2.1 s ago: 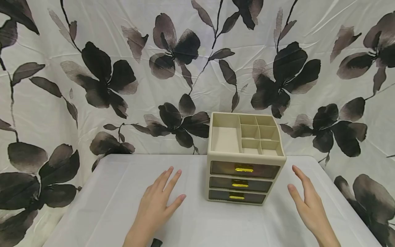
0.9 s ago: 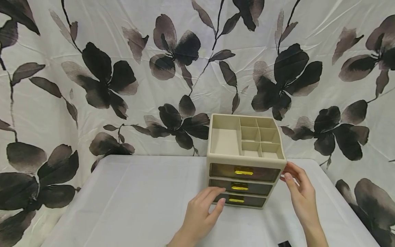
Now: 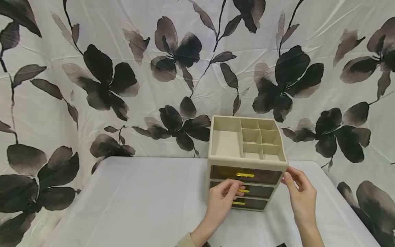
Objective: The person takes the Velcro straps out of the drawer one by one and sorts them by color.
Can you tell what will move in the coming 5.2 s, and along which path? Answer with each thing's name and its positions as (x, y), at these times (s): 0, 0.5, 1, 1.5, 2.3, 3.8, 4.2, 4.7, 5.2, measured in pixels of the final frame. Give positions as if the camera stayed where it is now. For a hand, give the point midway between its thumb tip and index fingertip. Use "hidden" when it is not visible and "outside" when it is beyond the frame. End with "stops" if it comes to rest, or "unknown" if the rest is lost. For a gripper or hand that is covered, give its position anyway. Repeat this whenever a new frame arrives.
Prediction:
translucent top drawer with gold handle: (246, 175) (246, 175) (246, 174) (246, 174) (247, 176) (249, 188) (249, 191) (250, 194) (250, 194)
left hand: (235, 182) (241, 176) (241, 173) (241, 172) (243, 178) (245, 199) (247, 206) (247, 212) (247, 214)

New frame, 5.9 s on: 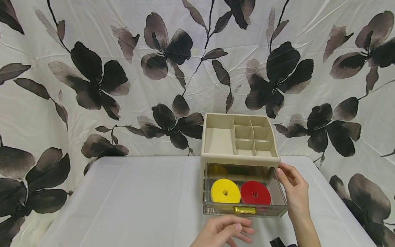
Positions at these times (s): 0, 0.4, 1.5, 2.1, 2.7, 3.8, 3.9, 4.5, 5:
yellow Velcro strap roll: (225, 193) (225, 193) (225, 193) (225, 193) (227, 193) (228, 191) (228, 191) (229, 188) (229, 184)
left hand: (241, 221) (241, 219) (235, 183) (228, 191) (221, 195) (222, 193) (223, 193) (225, 190) (225, 185)

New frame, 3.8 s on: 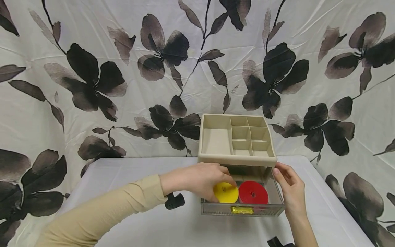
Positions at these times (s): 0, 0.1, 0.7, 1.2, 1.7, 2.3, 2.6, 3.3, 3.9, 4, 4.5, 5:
yellow Velcro strap roll: (225, 191) (225, 191) (226, 188) (225, 185) (224, 184) (211, 175) (199, 171) (179, 169) (178, 172) (178, 173) (180, 176) (183, 178)
left hand: (220, 193) (220, 193) (222, 190) (222, 185) (220, 187) (208, 181) (197, 176) (177, 169) (176, 171) (176, 172) (179, 175) (180, 177)

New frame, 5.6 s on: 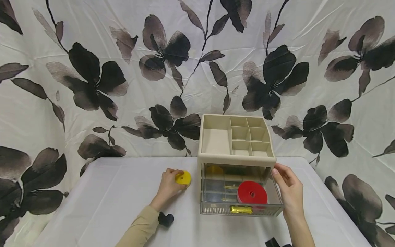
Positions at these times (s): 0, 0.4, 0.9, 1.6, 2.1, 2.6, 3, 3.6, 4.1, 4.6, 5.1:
yellow Velcro strap roll: (183, 179) (183, 179) (181, 181) (186, 187) stops
left hand: (180, 178) (180, 179) (177, 179) (174, 178) (178, 175) (189, 169) (200, 169) (229, 174) (252, 188) (256, 192) (254, 197)

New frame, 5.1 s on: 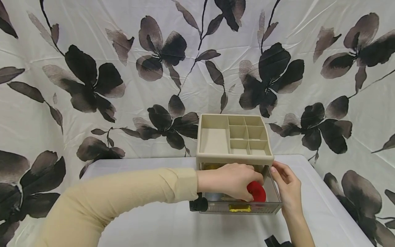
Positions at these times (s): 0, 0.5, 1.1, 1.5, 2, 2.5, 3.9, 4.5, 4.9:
red Velcro strap roll: (254, 192) (255, 193) (254, 195) (254, 194) (247, 189) (242, 188) (222, 181) (211, 179) (199, 179)
left hand: (249, 191) (247, 193) (247, 194) (247, 194) (241, 188) (236, 188) (217, 182) (208, 182) (195, 182)

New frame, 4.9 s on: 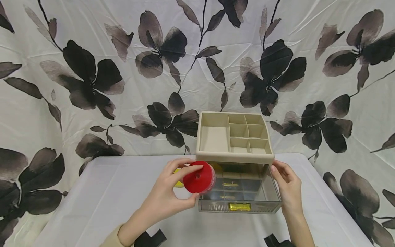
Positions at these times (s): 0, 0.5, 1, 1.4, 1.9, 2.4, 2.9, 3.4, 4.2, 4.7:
red Velcro strap roll: (199, 178) (183, 182) (178, 188) (178, 192) (178, 195) stops
left hand: (195, 181) (179, 184) (174, 188) (175, 192) (175, 195) (175, 197) (175, 197) (174, 197) (184, 206) (201, 220)

